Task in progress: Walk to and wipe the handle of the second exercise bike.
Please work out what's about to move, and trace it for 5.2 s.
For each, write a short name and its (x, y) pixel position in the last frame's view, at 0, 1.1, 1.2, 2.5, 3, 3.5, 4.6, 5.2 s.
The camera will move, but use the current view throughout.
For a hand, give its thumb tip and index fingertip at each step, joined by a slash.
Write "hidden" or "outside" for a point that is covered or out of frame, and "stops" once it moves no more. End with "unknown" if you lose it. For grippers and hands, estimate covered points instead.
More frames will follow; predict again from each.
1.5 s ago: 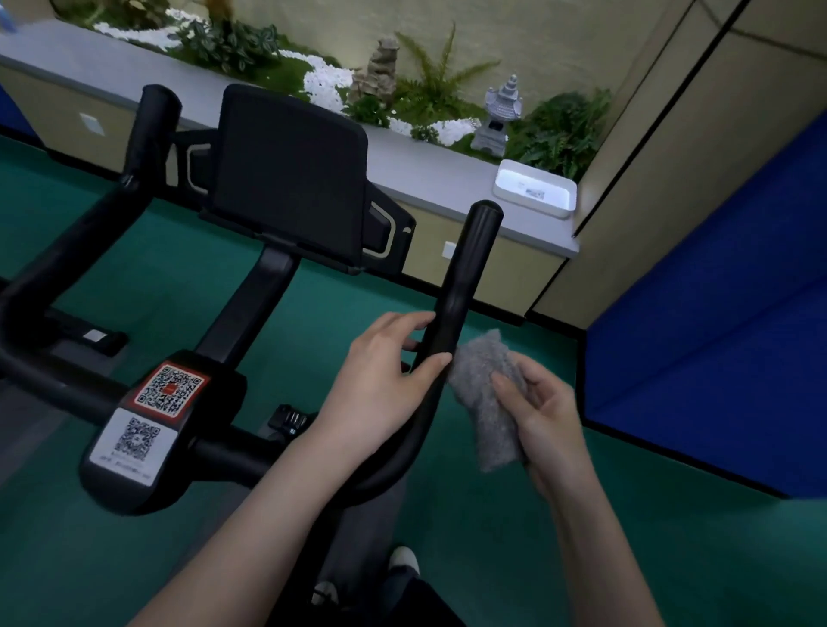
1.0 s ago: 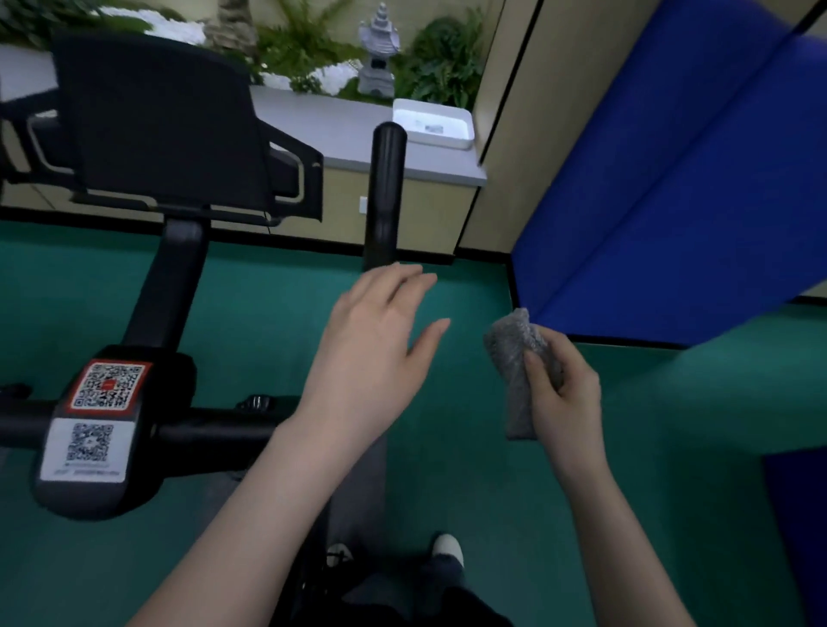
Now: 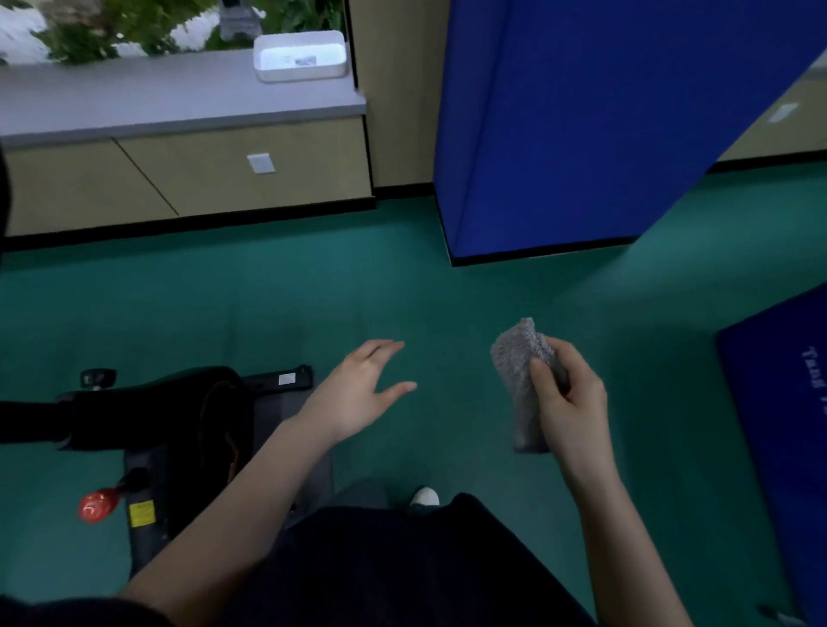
gray cleaning cloth: (523, 380) (413, 156) (396, 146) (220, 13) (108, 16) outside outside outside
left hand: (414, 381)/(400, 339) (344, 194)/(325, 188) (331, 192)/(310, 189) (165, 58)/(141, 68) (79, 71)/(57, 87) outside outside outside
right hand: (534, 360)/(525, 342) (412, 138)/(403, 133) (393, 127)/(385, 125) outside/(197, 0) (89, 7)/(77, 8) outside outside outside

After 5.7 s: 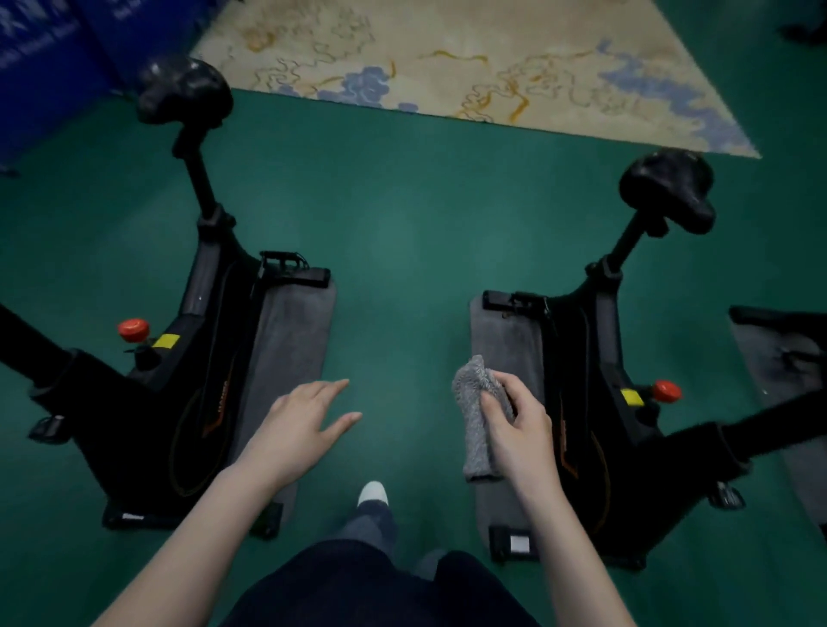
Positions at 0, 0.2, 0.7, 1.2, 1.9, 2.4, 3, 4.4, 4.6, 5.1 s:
gray cleaning cloth: (477, 414) (440, 340) (356, 194) (275, 153) (22, 132) outside outside outside outside outside
left hand: (359, 409)/(347, 371) (343, 341)/(330, 310) (286, 250)/(256, 244) (244, 241)/(202, 255) (118, 321)/(73, 361) outside outside outside outside outside
right hand: (484, 395)/(476, 376) (443, 322)/(434, 306) (349, 185)/(337, 169) (264, 150)/(247, 136) outside outside outside outside outside outside

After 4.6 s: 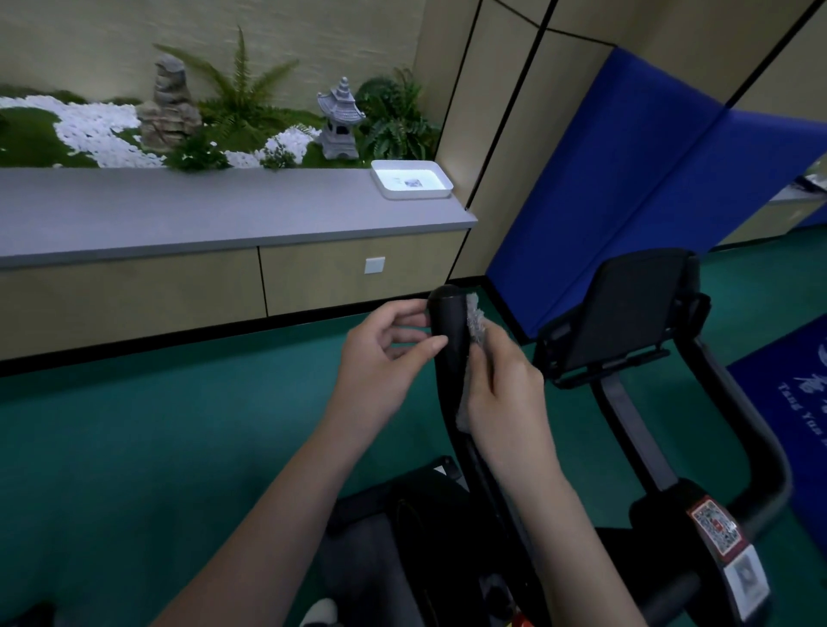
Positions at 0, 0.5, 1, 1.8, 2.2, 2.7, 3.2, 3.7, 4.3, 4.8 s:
gray cleaning cloth: (472, 346) (464, 319) (459, 345) (414, 384) (414, 399) (489, 279) (473, 327) (478, 390) (488, 414) (491, 431)
left hand: (444, 339)/(437, 303) (437, 341)/(436, 312) (426, 341)/(433, 323) (376, 329)/(392, 325) (367, 323)/(388, 318) (437, 337)/(435, 311) (448, 344)/(439, 308) (448, 344)/(441, 309) (459, 374)/(452, 345) (458, 373)/(451, 346)
right hand: (474, 345)/(462, 327) (472, 335)/(468, 298) (468, 350)/(461, 320) (412, 400)/(403, 390) (417, 415)/(407, 409) (491, 281)/(484, 257) (468, 300)/(444, 299) (474, 358)/(450, 349) (481, 423)/(472, 396) (484, 444)/(475, 418)

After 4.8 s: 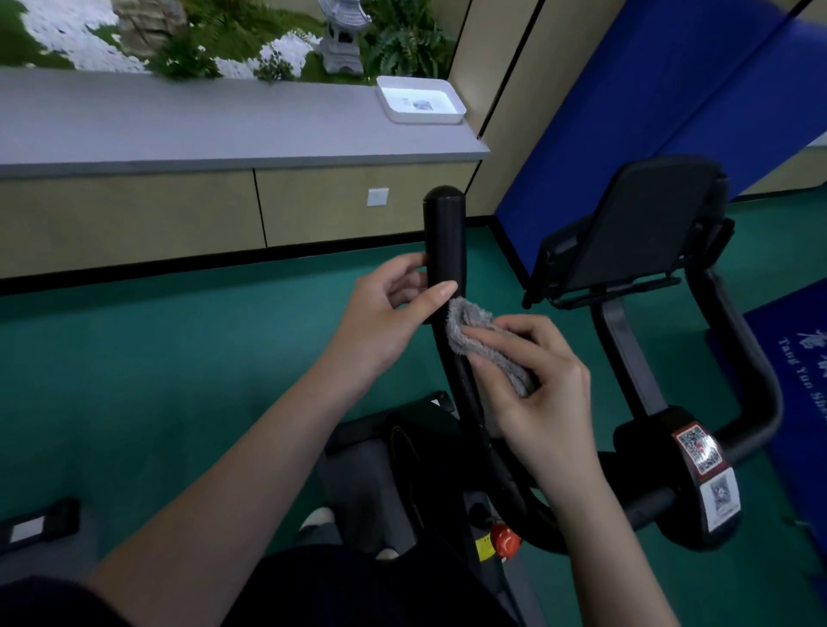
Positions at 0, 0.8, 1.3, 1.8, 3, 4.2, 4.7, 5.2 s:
gray cleaning cloth: (481, 344) (459, 377) (436, 380) (424, 394) (503, 372) (493, 415) (496, 452) (518, 435)
left hand: (451, 286)/(445, 257) (443, 296)/(445, 288) (413, 290)/(427, 297) (417, 300)/(434, 304) (456, 345)/(438, 294) (486, 349)/(479, 357) stops
right hand: (473, 357)/(465, 331) (462, 401)/(447, 392) (436, 381)/(417, 387) (438, 385)/(423, 394) (483, 339)/(455, 340) (499, 439)/(483, 420) (506, 484)/(484, 471) (534, 424)/(511, 411)

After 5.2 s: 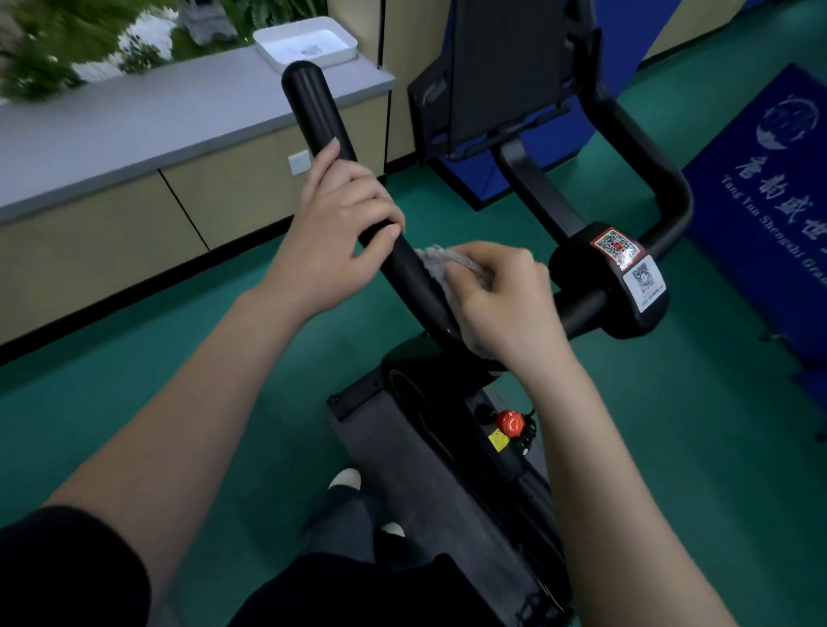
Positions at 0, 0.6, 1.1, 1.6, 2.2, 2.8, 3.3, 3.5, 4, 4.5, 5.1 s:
gray cleaning cloth: (447, 282) (466, 312) (481, 337) (416, 382) (440, 391) (458, 347) (457, 336) (501, 356) (551, 350) (581, 322) (550, 284)
left hand: (395, 216)/(396, 226) (445, 248)/(409, 262) (436, 240)/(402, 257) (436, 241)/(402, 259) (435, 240)/(401, 259) (451, 267)/(437, 285) (450, 267)/(436, 287) (449, 271)/(437, 290) (491, 331)/(477, 327) (516, 351)/(496, 335) (530, 353)/(499, 329)
right hand: (456, 265)/(434, 264) (472, 323)/(470, 301) (457, 352)/(472, 335) (437, 376)/(457, 371) (463, 379)/(476, 368) (433, 350)/(454, 335) (439, 349)/(447, 328) (492, 370)/(503, 355) (543, 359)/(550, 343) (578, 332)/(579, 318) (569, 284)/(551, 285)

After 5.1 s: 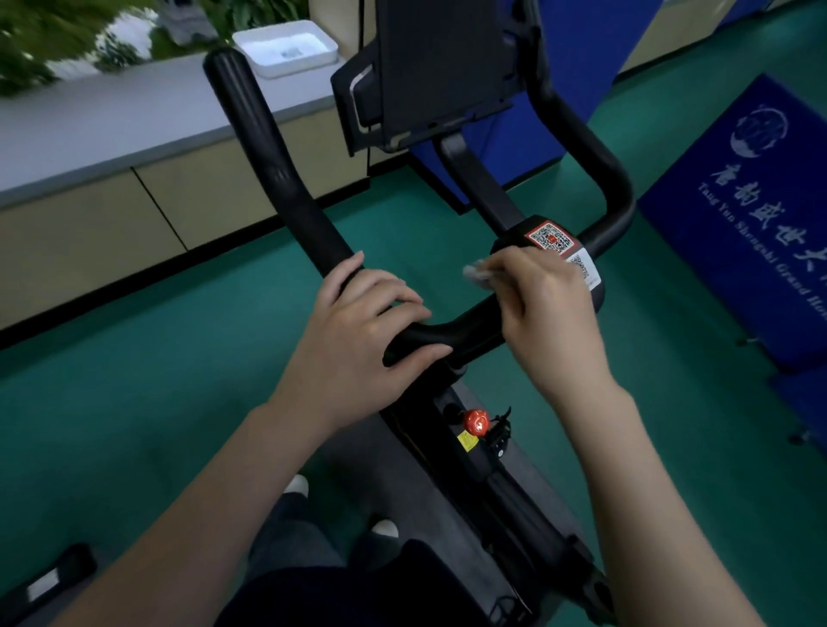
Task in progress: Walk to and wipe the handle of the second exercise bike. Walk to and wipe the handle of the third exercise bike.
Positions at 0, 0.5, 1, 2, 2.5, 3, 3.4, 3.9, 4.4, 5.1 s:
gray cleaning cloth: (478, 274) (413, 307) (385, 257) (498, 353) (420, 380) (323, 386) (297, 377) (274, 444) (115, 618) outside
left hand: (450, 341)/(427, 318) (399, 346)/(384, 254) (369, 315)/(361, 240) (430, 351)/(417, 308) (384, 339)/(395, 299) (362, 330)/(390, 289) (252, 325)/(270, 290) (167, 476)/(161, 442) outside outside
right hand: (496, 274)/(480, 276) (426, 308)/(412, 307) (377, 246)/(364, 245) (522, 331)/(525, 324) (441, 363)/(443, 353) (347, 359)/(346, 348) (312, 361)/(311, 348) (284, 422)/(272, 414) (121, 580)/(89, 597) outside

